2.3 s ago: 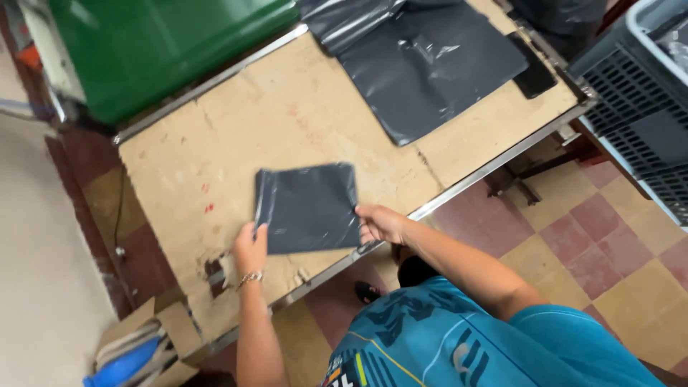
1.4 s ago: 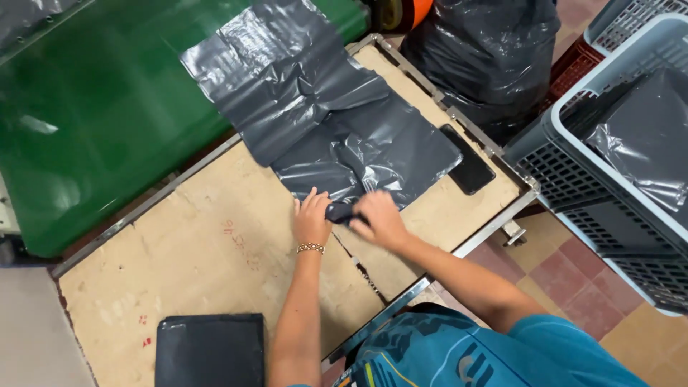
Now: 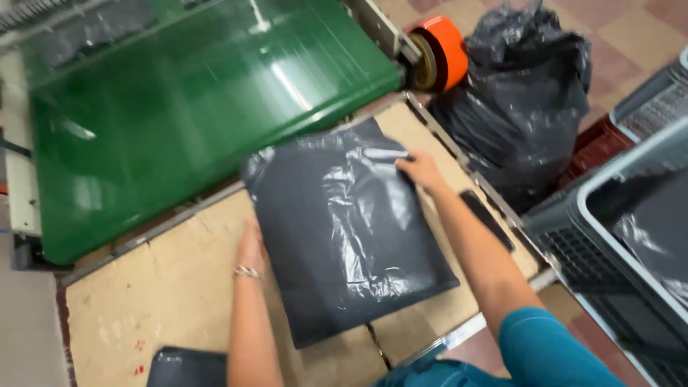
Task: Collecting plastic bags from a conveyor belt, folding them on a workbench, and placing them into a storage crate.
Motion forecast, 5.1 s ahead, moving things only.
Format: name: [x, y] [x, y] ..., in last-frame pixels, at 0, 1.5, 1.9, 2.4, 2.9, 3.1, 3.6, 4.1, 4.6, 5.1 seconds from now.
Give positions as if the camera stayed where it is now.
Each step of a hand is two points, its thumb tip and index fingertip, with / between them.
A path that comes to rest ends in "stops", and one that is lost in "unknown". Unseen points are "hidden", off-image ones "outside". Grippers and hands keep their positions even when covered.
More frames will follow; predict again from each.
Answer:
dark gray plastic bag bundle: [349, 231] [354, 261] [356, 260] [374, 288] [398, 272] [400, 270] [388, 304] outside outside outside
left hand: [257, 219]/[262, 229] [279, 245]/[277, 239] [320, 310]/[306, 291] [390, 347]/[381, 342] [354, 269]/[347, 269] [357, 260]/[338, 253] [353, 349]/[330, 346] outside outside outside/[153, 380]
right hand: [392, 165]/[398, 161] [423, 252]/[422, 252] [442, 257]/[433, 254] [378, 353]/[369, 335] [429, 293]/[425, 300] [431, 288]/[426, 293] [397, 315]/[400, 300] outside outside outside

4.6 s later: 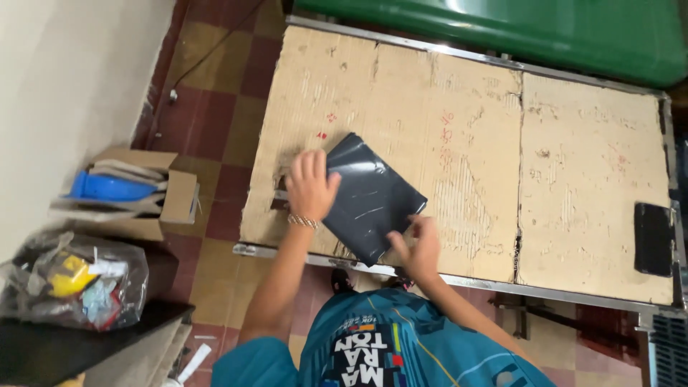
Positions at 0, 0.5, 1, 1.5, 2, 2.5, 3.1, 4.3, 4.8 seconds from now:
dark gray plastic bag bundle: hidden hidden [422, 224] outside outside hidden hidden hidden hidden
dark gray plastic bag bundle: [369, 198] [368, 194] [424, 219] outside outside outside outside hidden hidden
left hand: [342, 175]/[325, 152] [354, 176]/[339, 149] [397, 190]/[399, 173] [638, 278]/[651, 242] [667, 333]/[675, 320] [624, 312]/[634, 300] [538, 288]/[544, 274] [387, 198]/[386, 198] [410, 147]/[409, 152]
right hand: [386, 236]/[401, 219] [351, 257]/[352, 216] [445, 219]/[455, 185] outside outside outside [643, 281]/[646, 269] [517, 221]/[531, 208] [549, 178]/[548, 174]

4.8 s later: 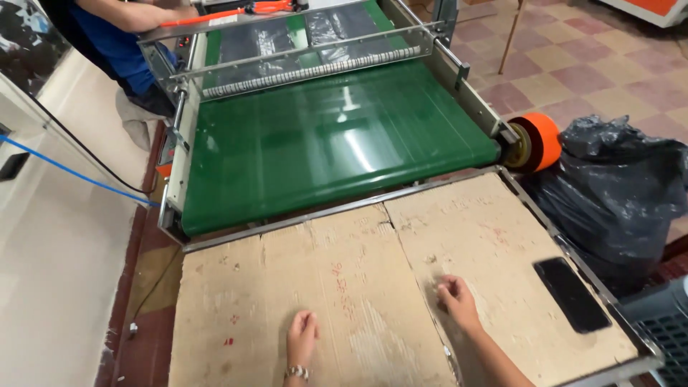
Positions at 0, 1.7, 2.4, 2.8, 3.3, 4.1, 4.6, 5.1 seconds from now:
dark gray plastic bag bundle: [256, 45] [283, 300] [294, 309] [287, 311] [293, 310] [302, 312] [302, 337] [313, 357]
left hand: [313, 313]/[316, 317] outside [243, 364]/[220, 363] outside outside [321, 315]/[308, 299] [214, 322]/[246, 316] [236, 352]/[215, 344]
right hand: [441, 285]/[441, 280] [393, 374]/[404, 324] [349, 294]/[361, 283] [380, 348]/[389, 321] [388, 350]/[393, 322] [337, 255]/[349, 240] [358, 308]/[359, 304] [400, 337]/[391, 339]

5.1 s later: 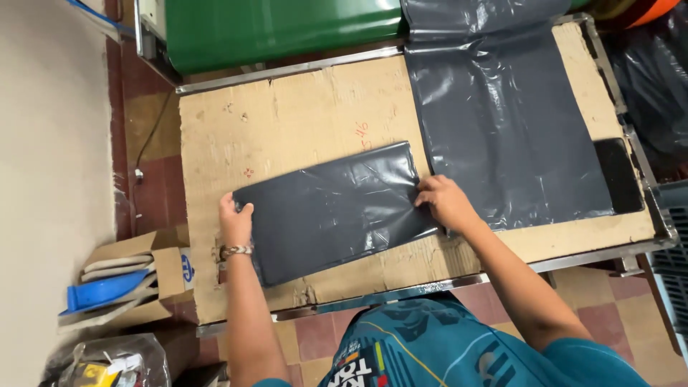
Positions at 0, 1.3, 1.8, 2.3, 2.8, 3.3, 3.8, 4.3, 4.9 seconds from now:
dark gray plastic bag bundle: [335, 213] [345, 225] [314, 224] [291, 234] stops
dark gray plastic bag bundle: [500, 108] [500, 108] [500, 108] [545, 89] [564, 94] [628, 153] [482, 126] [496, 113] [485, 123]
left hand: [254, 203]/[231, 193] [297, 213]/[310, 234] [267, 229]/[252, 227] [449, 210]/[460, 178] [479, 218]/[502, 213] [446, 213]/[432, 189] [395, 162]/[392, 168] [392, 209]/[389, 218] [388, 213]/[383, 221]
right hand: [426, 202]/[417, 203] [372, 258]/[379, 268] [419, 243]/[419, 235] [474, 208]/[479, 200] [540, 231]/[541, 225] outside/[683, 228] [520, 70]/[514, 72] [552, 204]/[559, 193] [552, 190]/[554, 181]

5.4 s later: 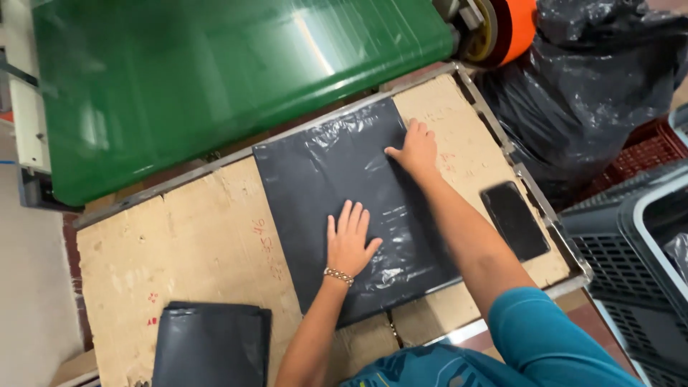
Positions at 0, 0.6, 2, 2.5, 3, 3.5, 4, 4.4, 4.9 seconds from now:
dark gray plastic bag bundle: [355, 210] [368, 217] [385, 283] [406, 263] [414, 264] [250, 339] [211, 359] [212, 353] [216, 356]
left hand: [380, 239]/[366, 212] [309, 200]/[326, 194] [387, 347]/[380, 344] [361, 254]/[348, 263] [373, 256]/[357, 256] [189, 374]/[174, 384] [159, 359]/[139, 369] [193, 347]/[155, 341] [196, 319]/[178, 311]
right hand: [389, 154]/[414, 125] [397, 152]/[402, 147] [386, 346]/[378, 333] [443, 288]/[437, 295] [446, 285]/[451, 280] [298, 336]/[297, 328] [248, 365]/[257, 339] outside outside/[221, 354]

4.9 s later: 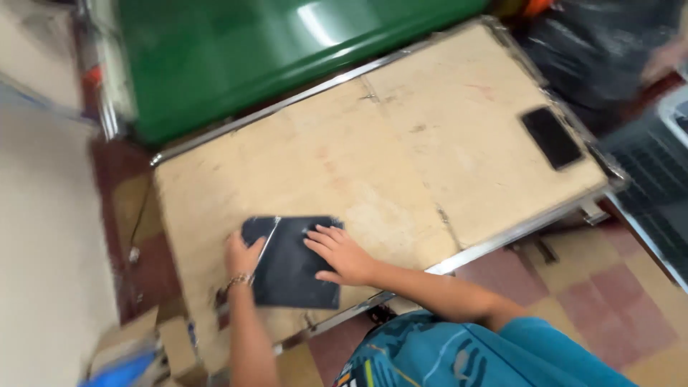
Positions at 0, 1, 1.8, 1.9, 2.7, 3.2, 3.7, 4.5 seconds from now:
dark gray plastic bag bundle: [292, 263] outside hidden hidden hidden hidden hidden hidden
dark gray plastic bag bundle: [292, 260] outside outside outside outside hidden hidden hidden
left hand: [266, 239]/[247, 235] outside outside outside [646, 243]/[636, 246] [454, 269]/[450, 267] [347, 254]/[346, 250] [306, 182]/[307, 183]
right hand: [315, 281]/[306, 243] outside outside outside outside [469, 197]/[463, 184] [436, 193]/[445, 173] [424, 131]/[422, 126]

